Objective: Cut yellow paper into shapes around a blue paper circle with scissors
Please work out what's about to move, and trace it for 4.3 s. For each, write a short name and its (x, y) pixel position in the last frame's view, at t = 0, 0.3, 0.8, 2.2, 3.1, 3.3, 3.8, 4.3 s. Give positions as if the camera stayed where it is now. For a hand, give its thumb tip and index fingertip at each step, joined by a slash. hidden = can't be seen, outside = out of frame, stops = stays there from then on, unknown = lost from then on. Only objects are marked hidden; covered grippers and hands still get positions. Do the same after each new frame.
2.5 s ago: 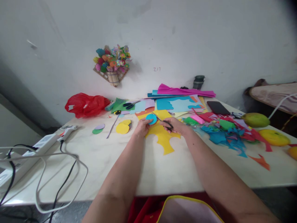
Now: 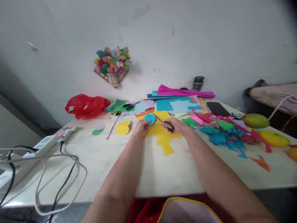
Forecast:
black-handled scissors: (165, 123) (165, 123) (165, 124) (164, 124) (166, 123) (167, 123) (167, 129) (167, 129)
left hand: (152, 121)/(151, 118) (154, 123)/(153, 120) (154, 123)/(153, 120) (153, 123)/(154, 120) (154, 118)/(153, 120) (155, 117)/(153, 121) (155, 115)/(154, 121) (157, 116)/(158, 121)
right hand: (159, 126)/(164, 127) (159, 125)/(164, 128) (158, 126)/(165, 128) (158, 126)/(164, 128) (163, 127)/(167, 127) (164, 128)/(168, 128) (162, 122)/(162, 122) (159, 121)/(160, 119)

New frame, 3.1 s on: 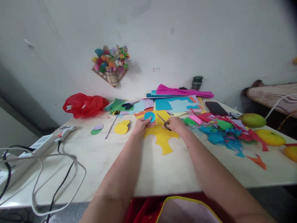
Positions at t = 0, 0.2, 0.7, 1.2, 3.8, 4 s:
black-handled scissors: (165, 123) (166, 123) (168, 129) stops
blue paper circle: (149, 117) (150, 116) (151, 117) (154, 118) (163, 118) (164, 116)
yellow paper sheet: (161, 133) (161, 133) (161, 133) (161, 133) (158, 124) (157, 121)
right hand: (162, 127)/(166, 127) (163, 127)/(167, 127) (161, 121)/(161, 122) (158, 120)/(159, 119) (161, 127)/(160, 117) (161, 126)/(160, 116)

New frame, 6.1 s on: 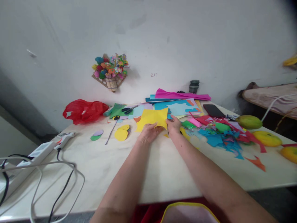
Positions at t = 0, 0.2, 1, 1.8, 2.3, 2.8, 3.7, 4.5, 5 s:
blue paper circle: (169, 116) (169, 118) (160, 121) (158, 123) stops
right hand: (165, 119)/(168, 115) (166, 117)/(168, 114) (160, 117)/(163, 120) (157, 120)/(161, 121) (158, 118)/(160, 121) (157, 122)/(162, 123) stops

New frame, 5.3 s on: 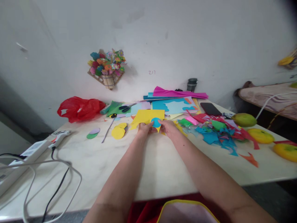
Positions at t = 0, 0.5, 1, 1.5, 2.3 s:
left hand: (157, 121)/(154, 122) (157, 121)/(154, 122) (157, 120)/(154, 121) (156, 119)/(154, 119) (155, 119)/(153, 116)

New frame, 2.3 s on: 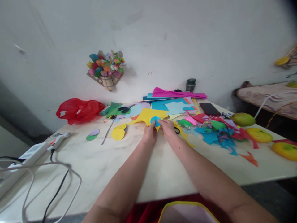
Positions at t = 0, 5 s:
black-handled scissors: (176, 130) (167, 127)
blue paper circle: (155, 121) (146, 122)
yellow paper sheet: (148, 116) (140, 117)
left hand: (154, 120)/(152, 116) (145, 120)/(142, 120)
right hand: (157, 119)/(160, 123) (161, 128)/(165, 132)

